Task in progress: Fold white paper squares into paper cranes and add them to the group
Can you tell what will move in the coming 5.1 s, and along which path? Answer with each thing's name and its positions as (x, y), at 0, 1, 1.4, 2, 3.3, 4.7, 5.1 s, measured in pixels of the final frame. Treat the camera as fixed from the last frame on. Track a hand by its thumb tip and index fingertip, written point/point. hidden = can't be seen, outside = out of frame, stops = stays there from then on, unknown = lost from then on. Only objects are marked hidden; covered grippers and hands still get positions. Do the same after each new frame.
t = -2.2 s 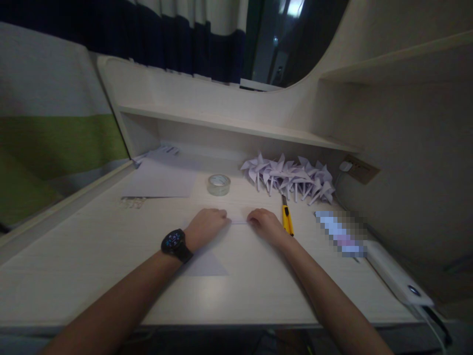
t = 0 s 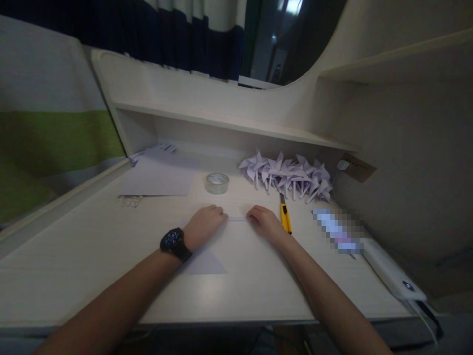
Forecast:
left hand: (219, 221)/(223, 222) (223, 218)/(223, 218) (224, 218)/(224, 218) (231, 220)/(229, 218) (230, 227)/(230, 228) stops
right hand: (253, 218)/(248, 220) (250, 219)/(248, 220) (251, 219)/(248, 218) (245, 217)/(242, 216) (239, 226)/(240, 229) stops

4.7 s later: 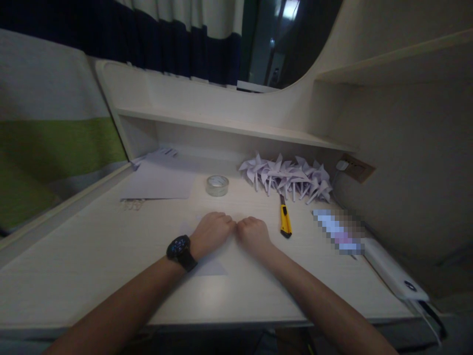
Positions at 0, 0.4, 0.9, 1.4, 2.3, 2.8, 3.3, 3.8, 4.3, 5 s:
left hand: (230, 228)/(229, 232) (229, 228)/(229, 231) (226, 225)/(227, 227) (236, 217)/(234, 224) (238, 223)/(237, 228) (233, 221)/(232, 229) (232, 220)/(232, 223) stops
right hand: (240, 231)/(240, 231) (239, 229)/(238, 230) (241, 225)/(240, 228) (239, 214)/(238, 217) (241, 218)/(239, 222) (239, 219)/(236, 222) (238, 218)/(236, 223) (239, 218)/(236, 223) (238, 217)/(235, 222) (242, 214)/(240, 220)

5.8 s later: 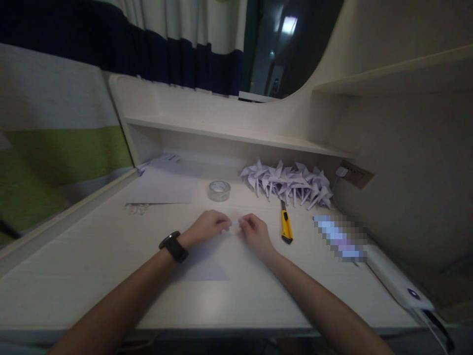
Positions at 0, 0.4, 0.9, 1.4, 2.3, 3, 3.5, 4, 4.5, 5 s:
small white paper strip (rolled tube): (235, 223) (234, 220) (221, 206) (221, 205) (216, 190) (222, 206) (223, 209) stops
left hand: (231, 222)/(228, 231) (228, 218)/(225, 226) (218, 209)/(215, 216) (218, 209)/(215, 216) (216, 194)/(218, 201) (228, 204)/(225, 209) (231, 209)/(227, 211) stops
right hand: (242, 220)/(241, 226) (245, 215)/(243, 222) (231, 188)/(231, 190) (230, 190)/(231, 193) (232, 199)/(235, 197) (227, 221)/(236, 213) (233, 218)/(240, 211) (235, 217)/(235, 215) (234, 218)/(235, 216) (232, 219)/(235, 218)

